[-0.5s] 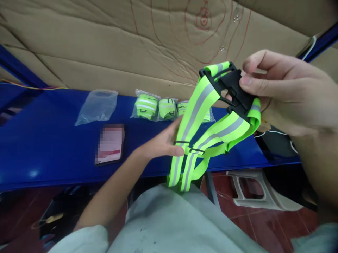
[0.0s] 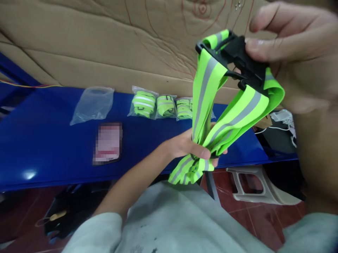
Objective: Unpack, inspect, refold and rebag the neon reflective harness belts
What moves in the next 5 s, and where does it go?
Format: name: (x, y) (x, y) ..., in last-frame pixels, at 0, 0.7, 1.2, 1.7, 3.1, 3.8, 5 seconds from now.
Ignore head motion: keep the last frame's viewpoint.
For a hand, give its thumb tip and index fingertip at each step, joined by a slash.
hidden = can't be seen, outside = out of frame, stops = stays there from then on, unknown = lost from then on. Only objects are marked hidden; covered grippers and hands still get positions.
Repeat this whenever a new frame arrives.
neon reflective harness belt: (219, 116) (193, 148) (188, 141) (196, 130) (184, 131) (181, 136) (181, 138)
left hand: (216, 160)/(227, 146) (194, 157)/(194, 143) (188, 150)/(188, 140) unknown
right hand: (241, 53)/(249, 37) (227, 136)/(222, 131) (221, 129)/(221, 130) (250, 124)/(247, 122) (246, 138)/(248, 139) (246, 138)/(247, 135) (231, 140)/(238, 135)

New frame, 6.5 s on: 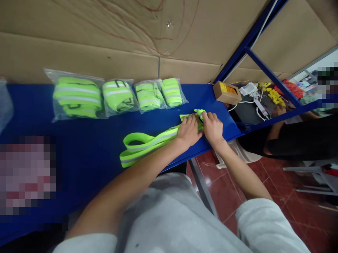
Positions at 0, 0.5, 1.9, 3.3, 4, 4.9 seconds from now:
neon reflective harness belt: (166, 137) (169, 135) (190, 131) (185, 132) (180, 139) (180, 142)
left hand: (203, 129)/(196, 115) (202, 131)/(192, 115) (193, 141)/(184, 126) (185, 151)/(179, 135) (172, 149)/(184, 146) (188, 123)/(183, 125)

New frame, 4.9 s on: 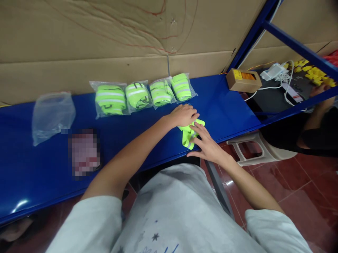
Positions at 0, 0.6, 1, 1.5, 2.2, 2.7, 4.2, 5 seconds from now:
neon reflective harness belt: (190, 134) (191, 131) (186, 129) (182, 115) (165, 97) (163, 98) (179, 119) (179, 130)
clear zip bag: (53, 116) (53, 116) (53, 116) (53, 116) (53, 116) (46, 111) (143, 128) (147, 133)
left hand: (198, 115)/(193, 118) (190, 120)/(189, 121) (191, 121)/(185, 120) (191, 117)/(177, 112) (153, 90)/(149, 95) (62, 109)/(33, 101) (126, 137)/(147, 119) (173, 144)/(165, 116)
right hand: (187, 158)/(191, 145) (191, 143)/(192, 143) (186, 126)/(190, 117) (189, 117)/(178, 113) (163, 93)/(165, 91) (162, 93)/(164, 92) (174, 120)/(178, 118) (170, 131)/(172, 130)

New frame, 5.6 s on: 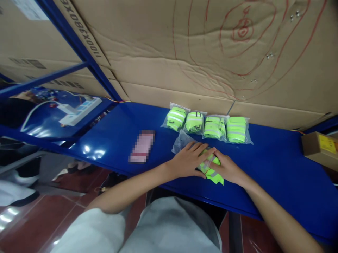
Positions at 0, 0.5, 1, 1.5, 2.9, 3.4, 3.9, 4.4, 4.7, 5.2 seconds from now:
neon reflective harness belt: (210, 167) (209, 155) (188, 152) (181, 151) (180, 164) (185, 192) (191, 182) (181, 184) stops
clear zip bag: (191, 150) (185, 147) (188, 151) (182, 151) (179, 166) (185, 190) (187, 179) (178, 180) stops
left hand: (207, 179)/(215, 149) (206, 169)/(210, 142) (212, 170)/(215, 144) (220, 175)/(223, 148) (194, 190)/(194, 175) (176, 192)/(178, 165) (179, 160)/(179, 162) (172, 162)/(173, 164) (169, 161)/(170, 162) (170, 162)/(170, 164)
right hand: (206, 162)/(204, 153) (208, 152)/(216, 149) (203, 160)/(203, 151) (212, 160)/(206, 161) (202, 188)/(203, 181) (215, 184)/(213, 187) (212, 160)/(213, 166) (203, 169)/(204, 169) (202, 167)/(204, 168) (200, 169)/(205, 171)

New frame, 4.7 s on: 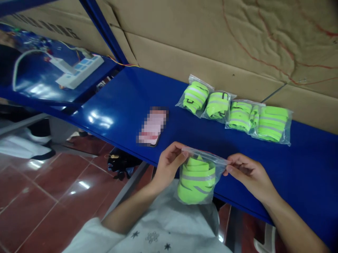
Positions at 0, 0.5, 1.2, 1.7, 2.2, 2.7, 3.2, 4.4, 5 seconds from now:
neon reflective harness belt: (197, 180) (196, 181) (196, 183) (194, 184) (192, 184) (195, 186) (195, 185) (197, 185) (215, 174)
clear zip bag: (199, 176) (198, 178) (197, 180) (195, 181) (193, 182) (195, 182) (196, 183) (198, 183) (216, 171)
left hand: (186, 152)/(185, 152) (187, 153)/(185, 154) (193, 154)/(191, 156) (196, 159)/(194, 157) (196, 159)/(197, 161) (203, 163)/(201, 161) (199, 157)/(200, 162) (189, 158)/(195, 163) (213, 179)/(215, 156)
right hand: (225, 166)/(226, 166) (223, 167)/(225, 169) (219, 166)/(218, 166) (215, 169)/(216, 172) (213, 170)/(214, 174) (213, 166)/(213, 169) (207, 164)/(208, 169) (212, 163)/(212, 168) (235, 150)/(230, 154)

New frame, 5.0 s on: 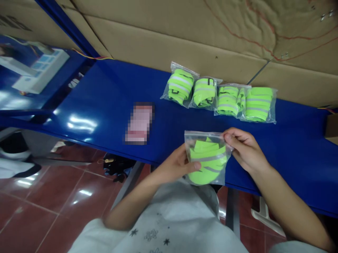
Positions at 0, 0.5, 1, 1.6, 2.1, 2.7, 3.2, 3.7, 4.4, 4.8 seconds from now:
neon reflective harness belt: (207, 161) (202, 152) (137, 71) (152, 76) stops
clear zip bag: (208, 158) (202, 150) (137, 68) (152, 75) stops
bagged neon harness belt: (180, 85) (180, 85) (180, 85) (184, 86) (212, 122) (221, 129) (222, 133) (205, 137) (203, 138) (199, 140)
left hand: (205, 166)/(206, 144) (203, 157)/(195, 139) (146, 65)/(144, 67) (194, 94)/(185, 68) (198, 105)/(205, 116) (225, 142)/(223, 116) (224, 144)/(226, 122) (219, 128)/(216, 121) (228, 154)/(216, 152) (222, 143)/(207, 149)
right hand: (224, 135)/(220, 139) (245, 122)/(220, 127) (225, 129)/(210, 133) (225, 130)/(210, 135) (242, 129)/(229, 111) (230, 134)/(225, 119) (262, 125)/(241, 114) (230, 133)/(225, 137) (225, 148)/(227, 149) (217, 152)/(217, 151)

